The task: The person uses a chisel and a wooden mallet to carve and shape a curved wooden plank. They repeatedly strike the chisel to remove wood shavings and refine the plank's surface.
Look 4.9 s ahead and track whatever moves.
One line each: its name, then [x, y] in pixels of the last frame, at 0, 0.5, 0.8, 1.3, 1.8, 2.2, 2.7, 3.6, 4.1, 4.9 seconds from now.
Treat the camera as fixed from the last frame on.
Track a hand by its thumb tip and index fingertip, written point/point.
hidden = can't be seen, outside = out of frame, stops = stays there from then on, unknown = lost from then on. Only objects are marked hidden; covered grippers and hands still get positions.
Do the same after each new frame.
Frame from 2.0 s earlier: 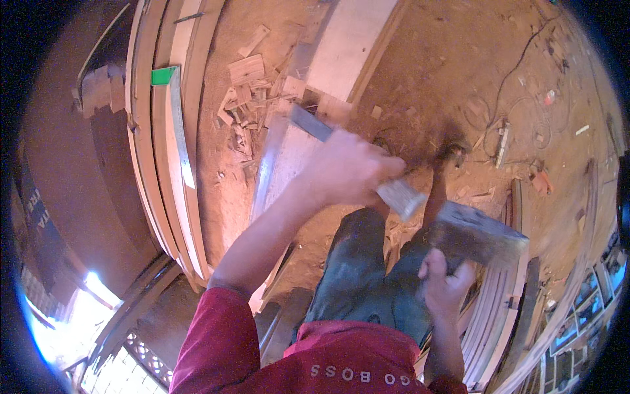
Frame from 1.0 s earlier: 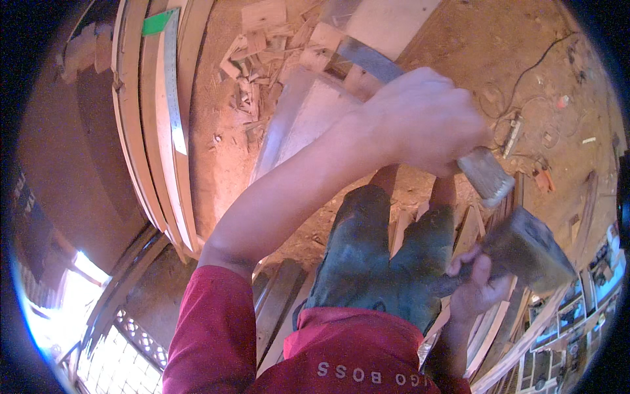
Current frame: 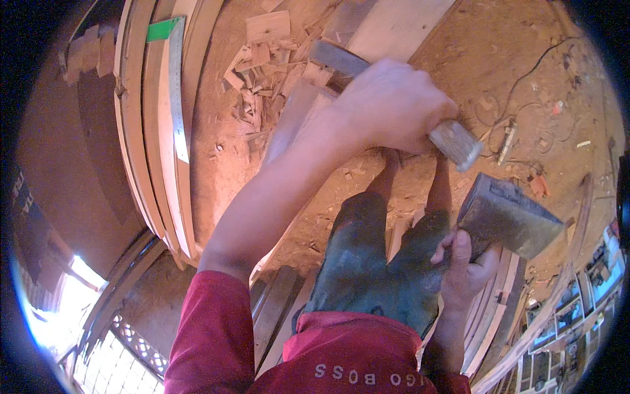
chisel with wooden handle: [396, 100] [297, 120] [310, 130] [380, 229] [367, 224] [447, 197] hidden hidden hidden [578, 164]
dark wooden mallet: [497, 225] [493, 245] [486, 234] [493, 230] [503, 223] [545, 192] [599, 129] hidden hidden [593, 168]
long notched wooden plank: [394, 25] [394, 25] [394, 25] [394, 25] [394, 25] [394, 25] [394, 25] [394, 25] [394, 25] outside
left hand: [425, 141]/[430, 125] [325, 124]/[315, 87] [347, 144]/[347, 100] [408, 250]/[430, 200] [403, 243]/[408, 205] [486, 227]/[482, 196] unknown
right hand: [464, 231]/[467, 229] [470, 248]/[472, 250] [457, 242]/[459, 247] [469, 236]/[468, 243] [484, 227]/[484, 234] [532, 192]/[529, 201] [593, 127]/[591, 133] unknown

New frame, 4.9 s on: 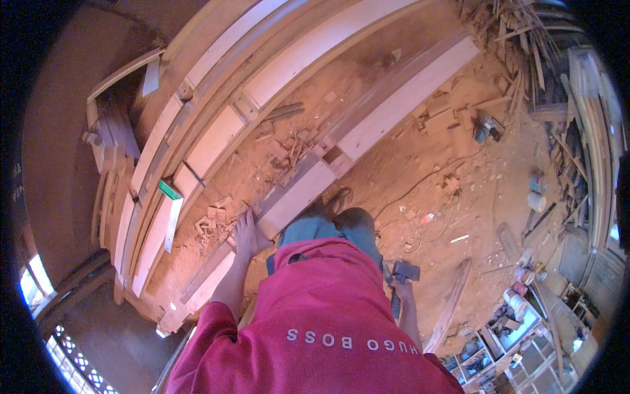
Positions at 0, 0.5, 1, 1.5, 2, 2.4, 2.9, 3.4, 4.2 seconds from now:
chisel with wooden handle: [388, 275] [387, 263] [394, 262] [374, 273] [377, 281] [386, 271] [366, 267] [360, 263] [322, 227]
dark wooden mallet: [404, 276] [404, 262] [409, 263] [390, 277] [392, 287] [403, 282] [393, 282] [385, 287] [380, 297]
long notched wooden plank: [293, 195] [297, 171] [309, 170] [326, 159] [326, 146] [300, 176] [303, 180] [279, 204] [279, 204]
left hand: [271, 244]/[249, 210] [273, 220]/[247, 189] [287, 209]/[269, 189] [298, 204]/[291, 186] [262, 229]/[255, 208] [269, 219]/[260, 197] [285, 210]/[282, 183] [355, 283]/[368, 251] [335, 246]/[336, 235]
right hand: [392, 282]/[393, 279] [392, 268]/[393, 267] [397, 268]/[397, 266] [378, 279]/[378, 278] [379, 288]/[381, 285] [383, 285]/[390, 280] [359, 286]/[376, 277] [350, 272]/[372, 273] [351, 284]/[363, 288]

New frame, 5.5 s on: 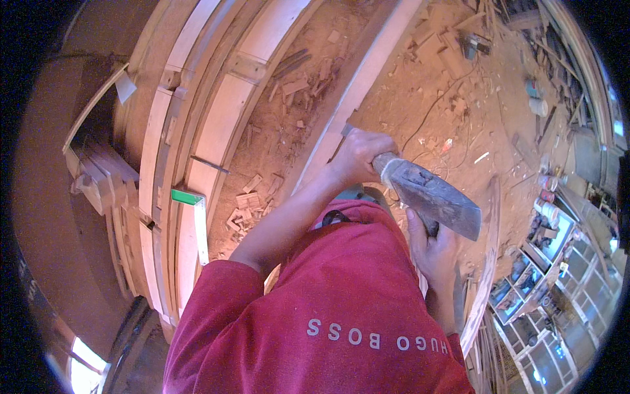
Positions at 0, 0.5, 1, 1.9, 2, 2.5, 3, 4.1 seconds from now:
chisel with wooden handle: [369, 151] [384, 167] [383, 161] [375, 153] [376, 155] [369, 154] [372, 156] [378, 167]
dark wooden mallet: [433, 202] [466, 230] [464, 223] [440, 206] [449, 227] [424, 206] [440, 212] [452, 214]
left hand: [397, 170]/[391, 159] [404, 187]/[401, 175] [401, 179]/[401, 169] [398, 171]/[396, 161] [397, 170]/[393, 160] [393, 168]/[386, 156] [393, 171]/[391, 159] [401, 182]/[396, 173]
right hand: [410, 219]/[423, 199] [431, 229]/[441, 217] [424, 228]/[437, 217] [418, 219]/[432, 201] [413, 223]/[422, 208] [408, 213]/[415, 200] [416, 211]/[421, 203] [417, 216]/[425, 202]

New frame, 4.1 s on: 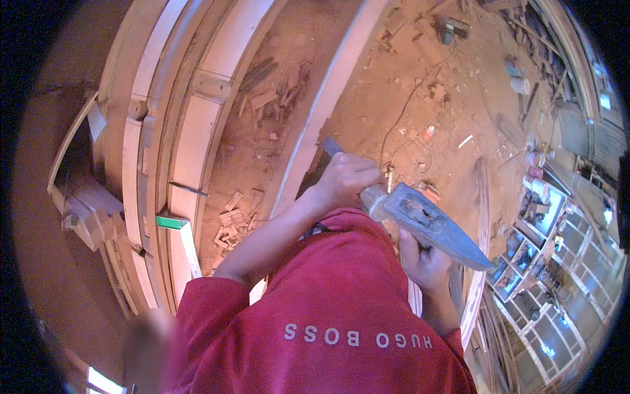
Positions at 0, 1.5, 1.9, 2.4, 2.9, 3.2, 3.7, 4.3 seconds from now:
chisel with wooden handle: [354, 179] [326, 163] [359, 164] [366, 154] [365, 146] [366, 146] [360, 141] [347, 151]
dark wooden mallet: [433, 227] [386, 208] [442, 209] [451, 204] [446, 191] [455, 204] [436, 182] [399, 180]
left hand: [379, 193]/[373, 184] [350, 163]/[340, 158] [382, 180]/[378, 169] [391, 168]/[384, 156] [394, 163]/[385, 149] [393, 162]/[382, 149] [387, 158]/[378, 146] [365, 157]/[359, 147]
right hand: [397, 231]/[404, 216] [382, 224]/[390, 206] [410, 218]/[422, 205] [418, 216]/[433, 199] [422, 207]/[434, 189] [419, 214]/[431, 195] [416, 206]/[426, 186] [395, 199]/[400, 183]

